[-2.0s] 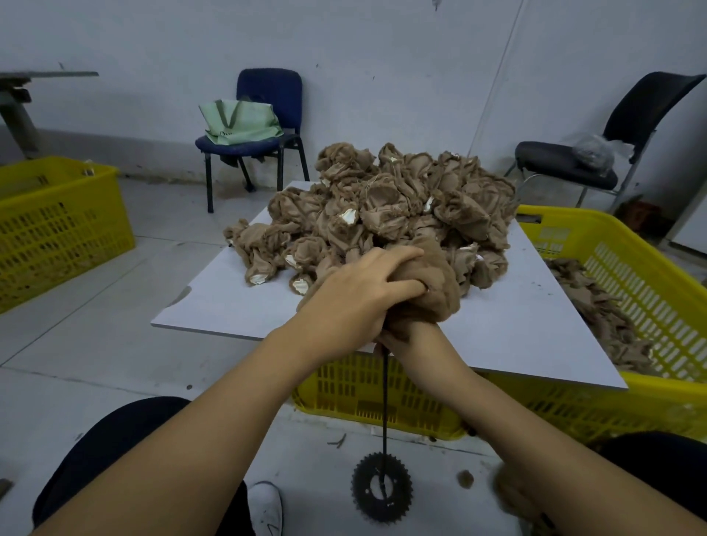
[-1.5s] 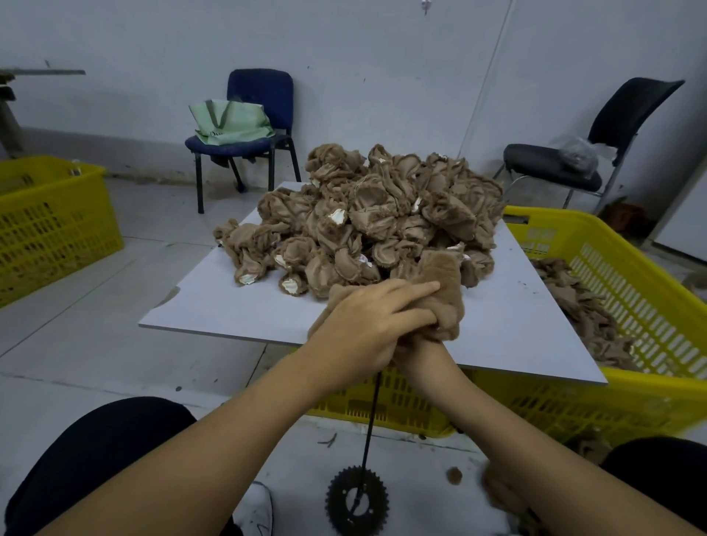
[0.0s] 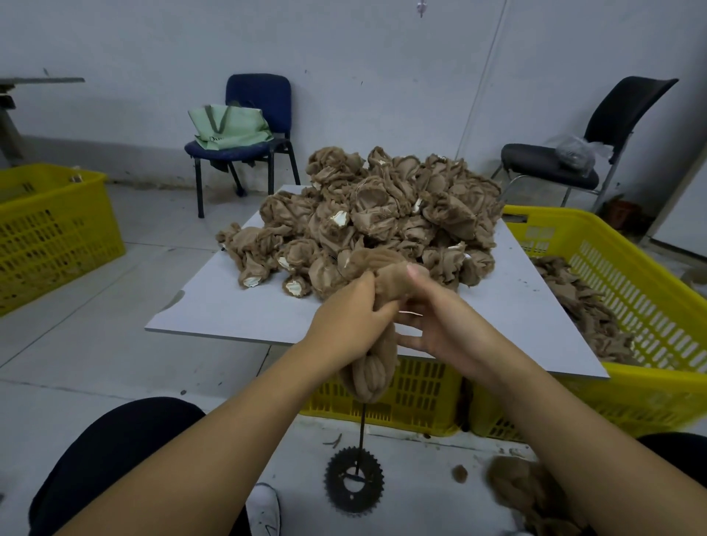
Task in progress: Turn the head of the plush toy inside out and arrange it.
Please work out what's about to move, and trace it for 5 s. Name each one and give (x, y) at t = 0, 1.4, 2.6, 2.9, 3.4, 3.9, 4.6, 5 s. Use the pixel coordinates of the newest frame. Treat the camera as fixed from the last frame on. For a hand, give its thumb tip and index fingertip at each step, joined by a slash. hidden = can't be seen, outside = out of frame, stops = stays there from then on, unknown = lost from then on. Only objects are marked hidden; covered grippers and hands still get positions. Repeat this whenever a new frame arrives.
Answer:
brown plush toy skin: (376, 326) (390, 389) (415, 330) (429, 353) (433, 349) (440, 350) (420, 337) (411, 328)
metal rod with gear base: (360, 444) (364, 476) (398, 441) (415, 446) (414, 456) (417, 445) (399, 430) (392, 438)
left hand: (405, 293)/(389, 282) (375, 304)/(373, 320) (413, 333)/(417, 333) (423, 290)/(422, 274) (425, 289)/(413, 288) (421, 277)/(411, 292) (388, 275)/(388, 300) (404, 287)/(403, 291)
right hand: (404, 269)/(378, 290) (369, 304)/(364, 338) (404, 272)/(384, 300) (413, 275)/(400, 301) (407, 275)/(396, 299) (404, 277)/(401, 297) (399, 308)/(406, 319) (414, 293)/(409, 291)

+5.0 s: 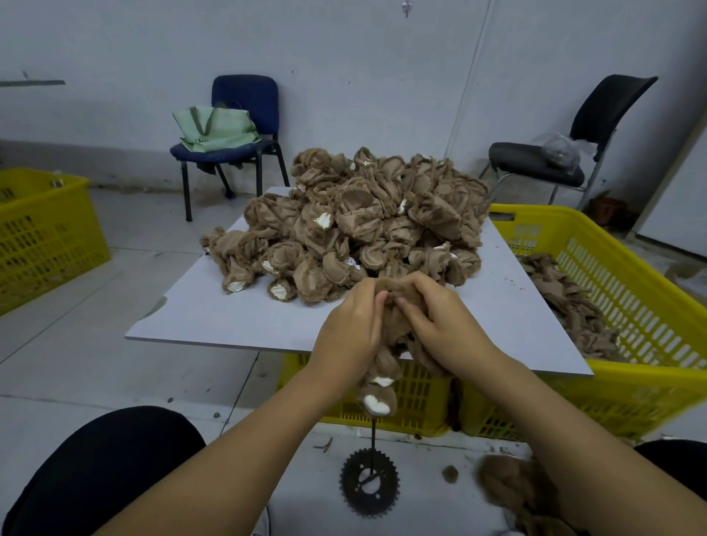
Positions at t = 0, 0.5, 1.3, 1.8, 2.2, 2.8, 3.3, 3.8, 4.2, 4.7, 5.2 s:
brown plush toy skin: (392, 332) (393, 346) (388, 346) (390, 342) (381, 343) (385, 349) (395, 353) (388, 353) (388, 340) (383, 344) (383, 356)
left hand: (384, 290)/(385, 294) (374, 304)/(383, 305) (368, 310)/(379, 319) (368, 296)/(381, 287) (354, 303)/(369, 304) (360, 311)/(373, 313) (381, 294)/(391, 277) (368, 308)/(382, 301) (367, 296)/(385, 267) (363, 304)/(386, 300) (362, 307)/(372, 303)
right hand: (395, 296)/(390, 294) (392, 305)/(379, 302) (386, 309)/(376, 311) (391, 304)/(369, 294) (383, 316)/(366, 317) (389, 320)/(365, 314) (392, 309)/(372, 305) (392, 319)/(368, 305) (387, 306)/(364, 294) (384, 316)/(363, 310) (381, 322)/(363, 320)

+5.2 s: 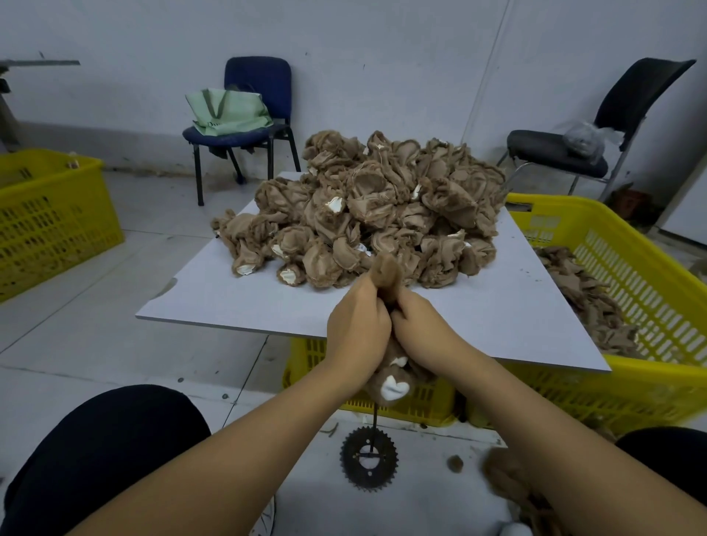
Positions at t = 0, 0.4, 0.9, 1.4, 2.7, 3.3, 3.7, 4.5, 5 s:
brown plush toy skin: (392, 343) (374, 354) (363, 342) (358, 346) (363, 368) (373, 305) (371, 301) (359, 292) (357, 284)
metal rod with gear base: (373, 428) (371, 431) (366, 429) (363, 430) (357, 445) (357, 433) stops
left hand: (373, 292)/(383, 289) (365, 306)/(367, 309) (368, 267)/(361, 278) (390, 244)/(396, 290) (394, 300)/(404, 325) (354, 211)/(376, 244) (337, 234)/(379, 253) (367, 250)/(356, 237) (330, 256)/(325, 228)
right hand: (391, 309)/(373, 305) (374, 320)/(365, 327) (372, 311)/(364, 309) (381, 317)/(369, 299) (385, 347)/(378, 323) (388, 288)/(404, 255) (383, 273)/(378, 277) (365, 312)/(351, 236) (375, 321)/(388, 319)

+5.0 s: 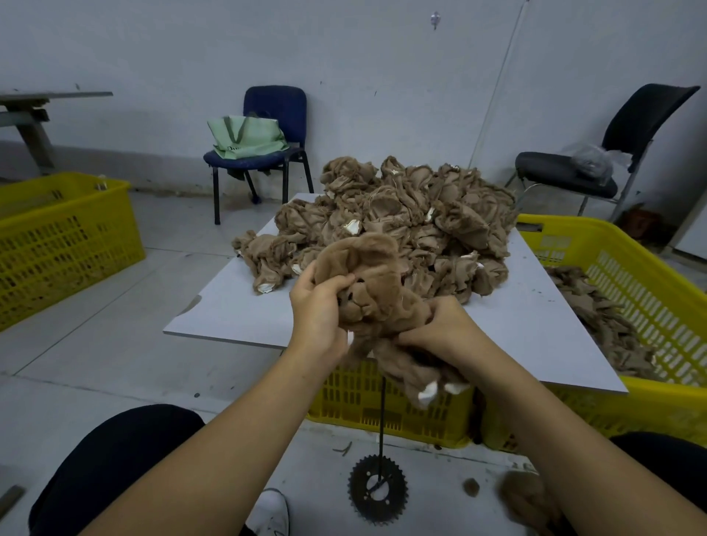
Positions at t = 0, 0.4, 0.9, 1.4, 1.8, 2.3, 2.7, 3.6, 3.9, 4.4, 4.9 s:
brown plush toy skin: (378, 304) (395, 317) (389, 322) (391, 340) (386, 351) (389, 356) (388, 342) (399, 355) (395, 360) (392, 366) (394, 359)
left hand: (352, 277)/(349, 252) (374, 296)/(384, 278) (383, 276)/(391, 292) (402, 303)/(388, 317) (385, 314)/(370, 334) (391, 317)/(385, 334) (388, 300)/(399, 305) (400, 296)/(389, 316) (409, 312)/(400, 324) (404, 279)/(399, 304) (416, 287)/(398, 313)
right hand: (394, 340)/(407, 338) (390, 330)/(398, 325) (394, 306)/(395, 286) (402, 310)/(387, 294) (390, 323)/(378, 311) (391, 323)/(381, 320) (401, 299)/(381, 261) (393, 298)/(387, 284) (401, 320)/(393, 321) (390, 304)/(381, 314) (397, 314)/(386, 309)

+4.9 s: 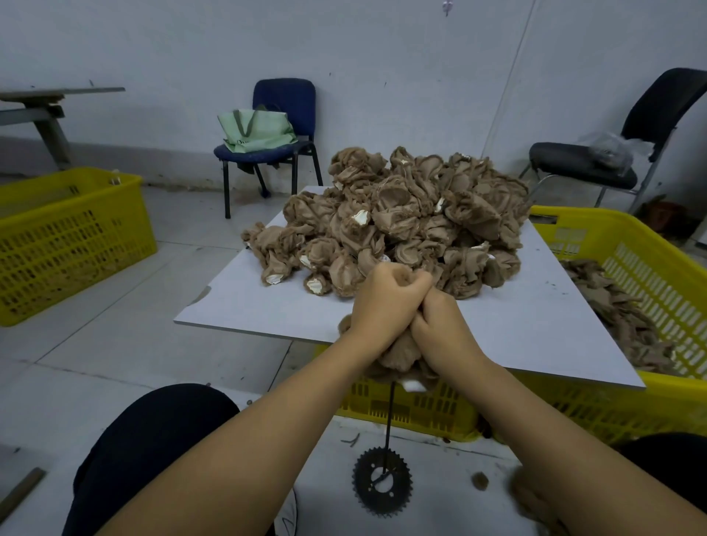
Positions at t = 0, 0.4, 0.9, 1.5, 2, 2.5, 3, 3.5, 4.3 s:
brown plush toy skin: (401, 349) (399, 354) (396, 364) (398, 361) (397, 366) (394, 373) (402, 352) (394, 372) (384, 355)
left hand: (424, 276)/(405, 302) (417, 266)/(409, 291) (423, 277)/(431, 301) (426, 293)/(418, 310) (413, 302)/(397, 318) (408, 316)/(395, 335) (420, 283)/(418, 296) (416, 317)/(408, 324) (417, 249)/(403, 295)
right hand: (405, 304)/(394, 299) (405, 302)/(398, 298) (402, 312)/(397, 307) (401, 324)/(395, 326) (399, 331)/(393, 330) (397, 343)/(394, 345) (407, 308)/(399, 304) (408, 350)/(399, 355) (399, 330)/(409, 342)

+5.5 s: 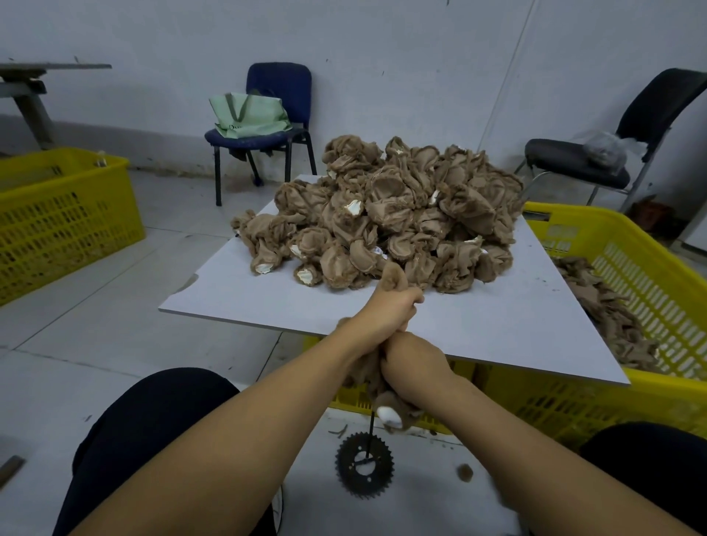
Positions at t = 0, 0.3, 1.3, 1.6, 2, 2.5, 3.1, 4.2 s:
brown plush toy skin: (373, 365) (379, 365) (375, 376) (370, 348) (387, 365) (389, 357) (399, 352) (394, 362)
metal rod with gear base: (370, 434) (366, 445) (358, 433) (371, 427) (395, 430) (396, 434) stops
left hand: (416, 301)/(393, 297) (430, 276)/(411, 280) (415, 297)/(402, 294) (420, 278)/(401, 287) (410, 248)/(424, 281) (430, 253)/(438, 293) (413, 245)/(432, 282) (405, 251)/(430, 295)
right hand: (386, 353)/(384, 359) (389, 336)/(396, 347) (384, 353)/(392, 364) (382, 348)/(390, 359) (392, 329)/(402, 342) (393, 311)/(404, 338) (404, 315)/(412, 337) (404, 335)/(407, 351)

